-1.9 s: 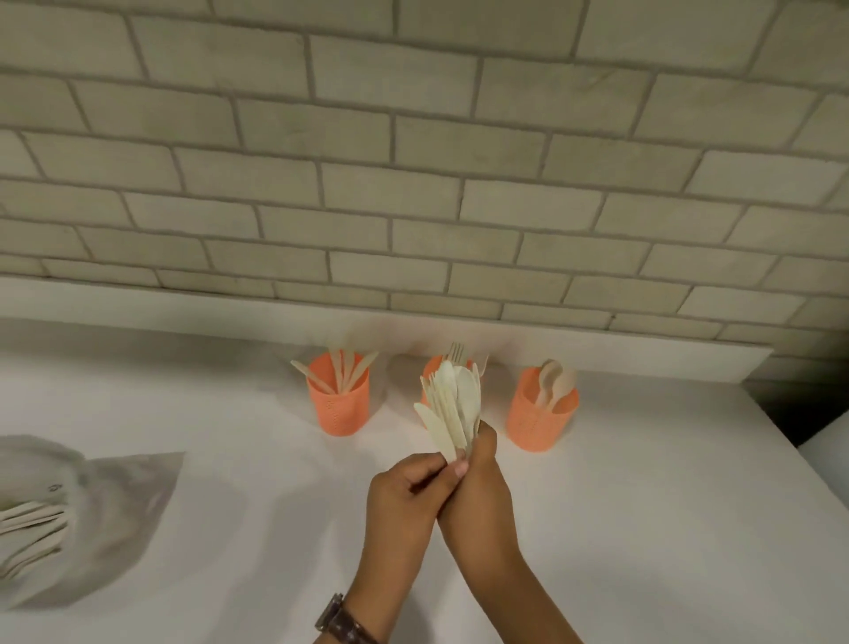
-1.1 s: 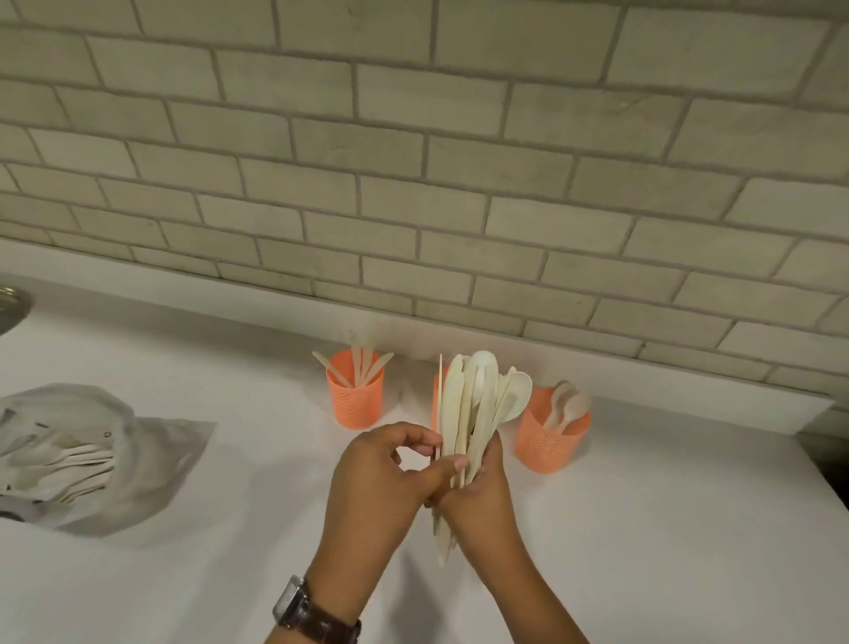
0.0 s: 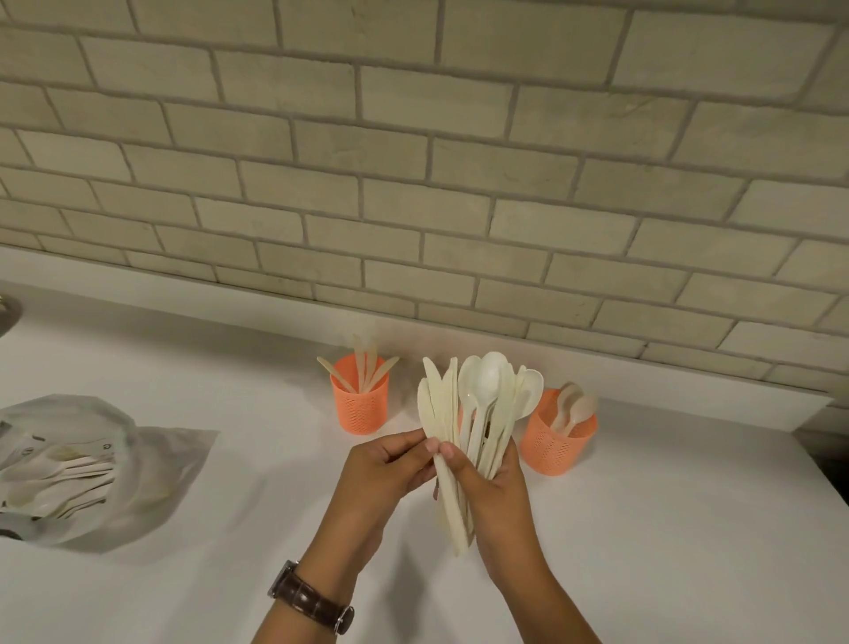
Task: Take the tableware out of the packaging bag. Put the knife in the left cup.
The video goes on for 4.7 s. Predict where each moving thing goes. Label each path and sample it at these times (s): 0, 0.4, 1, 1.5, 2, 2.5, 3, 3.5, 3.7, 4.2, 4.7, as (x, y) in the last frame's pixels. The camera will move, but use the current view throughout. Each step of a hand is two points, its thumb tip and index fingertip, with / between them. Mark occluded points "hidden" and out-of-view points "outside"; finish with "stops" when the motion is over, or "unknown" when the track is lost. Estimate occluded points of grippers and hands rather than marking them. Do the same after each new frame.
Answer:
bunch of plastic knives and spoons: (472, 432) (464, 441) (458, 441) (474, 443) (508, 450) (515, 460) (524, 469) (610, 516) (666, 522) (663, 494) (599, 488)
small bunch of plastic knives: (442, 432) (437, 448) (431, 450) (419, 438) (358, 362) (369, 365) stops
few white plastic spoons: hidden hidden hidden hidden hidden (500, 445) (489, 447) (517, 391) (560, 361) (577, 405) (577, 405)
pair of white plastic spoons: hidden hidden hidden hidden hidden hidden hidden hidden hidden (651, 458) (583, 458)
left hand: (437, 440)/(450, 428) (435, 445)/(459, 448) (441, 445)/(455, 456) (424, 425)/(437, 432) (365, 364)/(360, 364) (465, 439)/(464, 444) (492, 461)/(508, 477) (517, 397)/(530, 407) (557, 362)/(560, 385) (562, 415)/(565, 409) (584, 482)/(597, 488)
right hand: (440, 449)/(457, 413) (423, 466)/(438, 422) (413, 474)/(429, 427) (418, 473)/(437, 439) (474, 452)/(478, 443) (468, 472)/(478, 470) (456, 502)/(478, 465) (579, 495)/(573, 510) (637, 497)/(628, 512) (620, 482)/(605, 482) (559, 491)/(543, 500)

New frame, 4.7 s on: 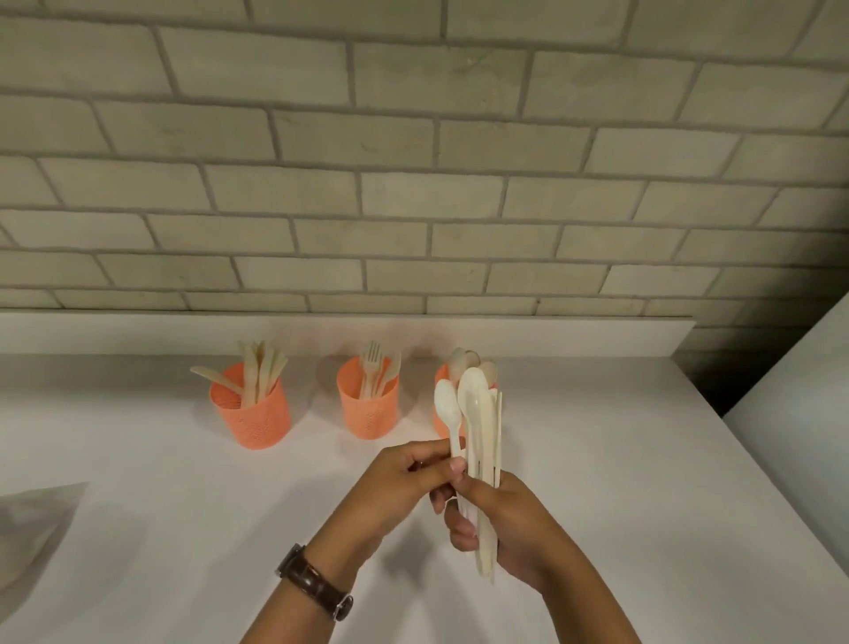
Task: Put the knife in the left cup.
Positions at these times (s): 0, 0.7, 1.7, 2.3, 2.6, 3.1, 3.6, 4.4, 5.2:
bunch of plastic knives and spoons: (480, 458) (545, 471) (557, 469) (571, 460) (540, 460) (429, 490) (439, 498) (393, 511) (273, 343)
pair of white plastic spoons: (462, 432) (479, 418) (448, 372) (461, 374) (454, 374) stops
cream plastic knife: hidden hidden (555, 429) (557, 406) (526, 414) (402, 455) (328, 470) (233, 446) (162, 381)
left hand: (463, 456)/(479, 458) (491, 417)/(508, 430) (462, 384)/(446, 398) (469, 387)/(463, 382) (459, 413)/(456, 400) (399, 459)/(406, 465) (324, 472)/(338, 473) (237, 454)/(245, 442) (138, 416)/(142, 410)
right hand: (442, 470)/(430, 482) (510, 457)/(480, 457) (534, 458)/(529, 456) (552, 443)/(556, 446) (512, 441)/(502, 446) (388, 491)/(383, 497) (424, 516)/(407, 502) (380, 510)/(351, 516) (228, 343)/(233, 351)

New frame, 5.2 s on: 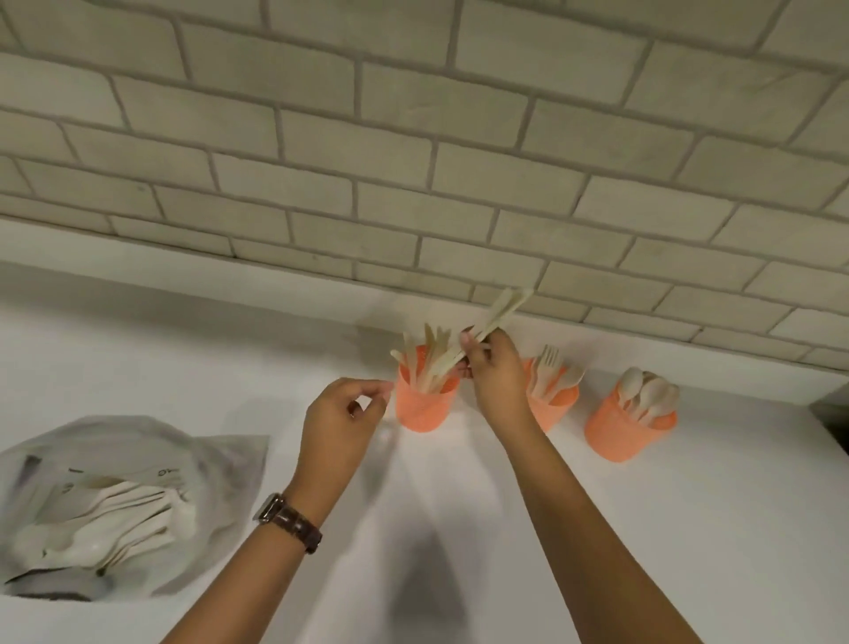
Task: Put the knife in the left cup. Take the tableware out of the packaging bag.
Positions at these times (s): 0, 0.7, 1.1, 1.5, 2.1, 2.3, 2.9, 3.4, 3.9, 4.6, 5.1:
translucent plastic packaging bag: (122, 509) (122, 509) (126, 502) (153, 475) (177, 475) (179, 473) (193, 475) (193, 467) (175, 480) stops
bunch of plastic knives and spoons: (478, 335) (436, 361) stops
bunch of white plastic spoons: hidden hidden hidden hidden hidden hidden (143, 495) (119, 486) (115, 429) (342, 599) (390, 587)
left hand: (384, 392)/(396, 387) (37, 527)/(51, 512) (42, 538)/(56, 488) (31, 539)/(55, 453) (55, 536)/(59, 454) (46, 533)/(50, 452) (41, 537)/(47, 456) outside/(29, 456) outside (162, 505)/(160, 491) (263, 573)/(270, 578)
right hand: (465, 332)/(462, 340) (288, 473)/(285, 461) (136, 525)/(114, 521) (185, 489)/(172, 469) (143, 497)/(173, 476) (164, 490)/(169, 473) (160, 526)/(154, 463) (119, 508)/(120, 489) (94, 457)/(89, 450) (326, 581)/(319, 611) (351, 568)/(352, 597)

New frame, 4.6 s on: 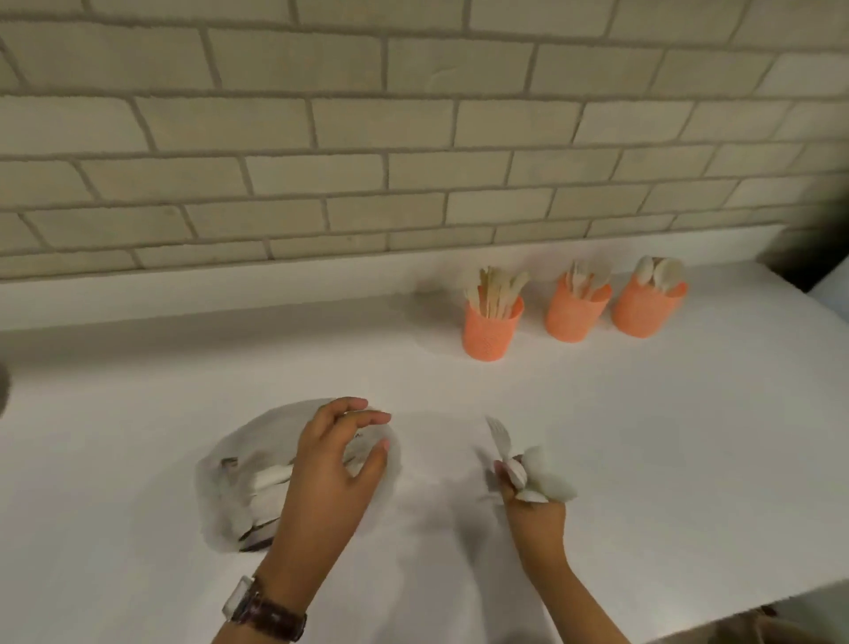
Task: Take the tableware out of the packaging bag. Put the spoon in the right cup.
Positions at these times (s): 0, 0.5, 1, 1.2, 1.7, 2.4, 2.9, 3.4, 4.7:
bunch of white plastic spoons: (523, 475) (565, 452) (690, 403) (777, 370) outside outside outside outside outside
two white plastic spoons: hidden hidden hidden hidden (754, 358) (662, 275) stops
white plastic fork: hidden hidden hidden (627, 352) (744, 326) (771, 308) (709, 328) (577, 264) (576, 280)
white plastic spoon: hidden (522, 499) (639, 457) (686, 441) (799, 400) (811, 367) (778, 395) (758, 376) (799, 279)
left hand: (385, 441)/(396, 422) (474, 467)/(491, 462) (649, 440)/(625, 420) (707, 404)/(698, 412) (799, 344)/(794, 359) (683, 275)/(652, 257) (745, 314)/(749, 314) (610, 253)/(597, 254) (833, 281)/(837, 283)
right hand: (500, 472)/(512, 488) (515, 456)/(527, 473) (590, 431)/(590, 443) (639, 415)/(642, 421) (800, 342)/(773, 371) (810, 319)/(808, 348) (769, 337)/(765, 368) (750, 327)/(754, 350) (764, 324)/(772, 356)

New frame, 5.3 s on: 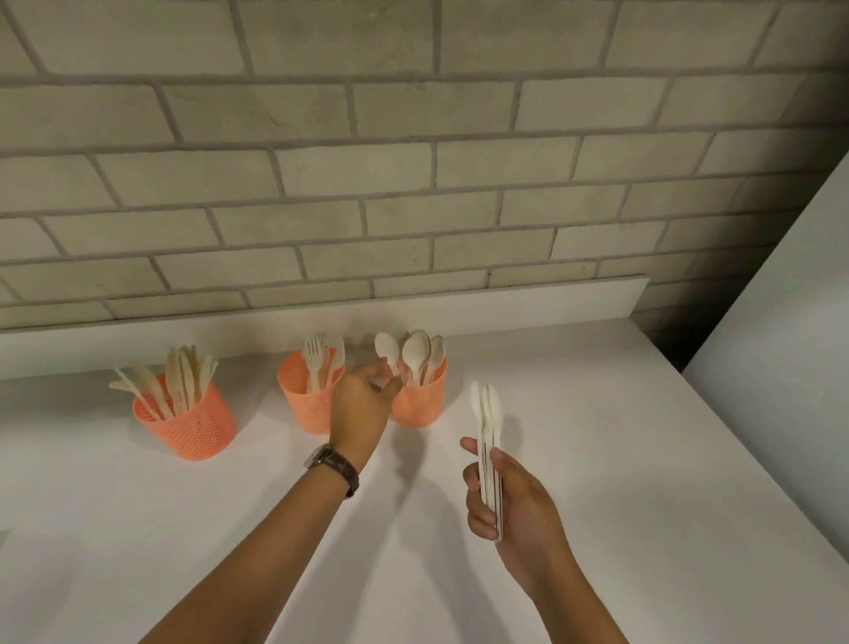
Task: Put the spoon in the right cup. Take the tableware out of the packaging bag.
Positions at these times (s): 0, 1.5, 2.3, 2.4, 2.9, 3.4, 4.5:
bunch of white plastic spoons: (490, 454) (415, 358) stops
left hand: (403, 373)/(392, 363) (218, 489)/(246, 478) outside outside outside outside outside
right hand: (489, 452)/(458, 446) (411, 367)/(423, 372) outside outside outside outside outside

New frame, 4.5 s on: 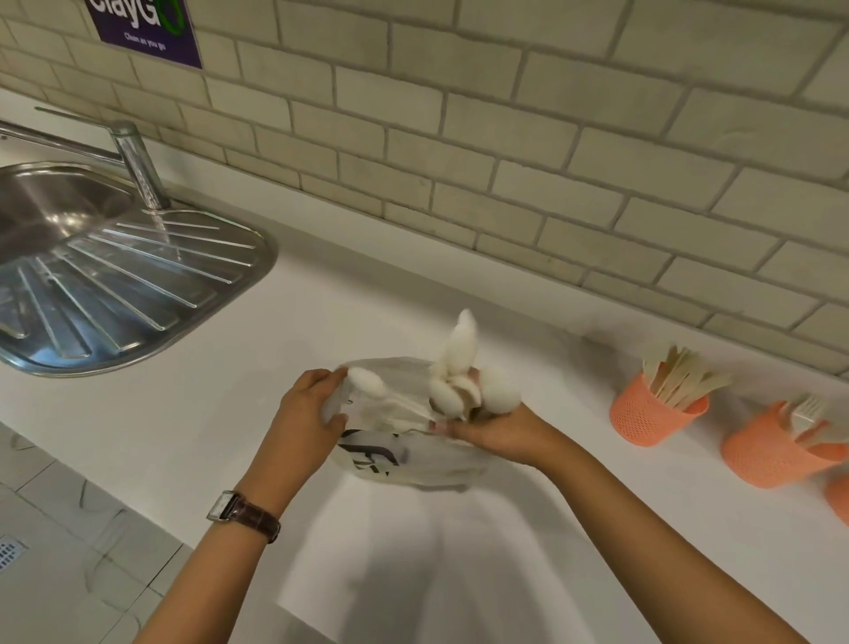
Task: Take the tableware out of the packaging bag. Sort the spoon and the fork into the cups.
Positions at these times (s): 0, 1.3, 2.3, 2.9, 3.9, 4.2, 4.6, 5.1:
translucent plastic packaging bag: (405, 425) (347, 431) (347, 431) hidden hidden hidden hidden hidden
bunch of mixed white plastic cutlery: (460, 385) (730, 593) outside outside outside outside outside outside
left hand: (343, 413)/(345, 363) (636, 514)/(657, 511) outside outside outside outside outside outside
right hand: (431, 422)/(428, 385) (680, 575)/(676, 590) outside outside outside outside outside outside

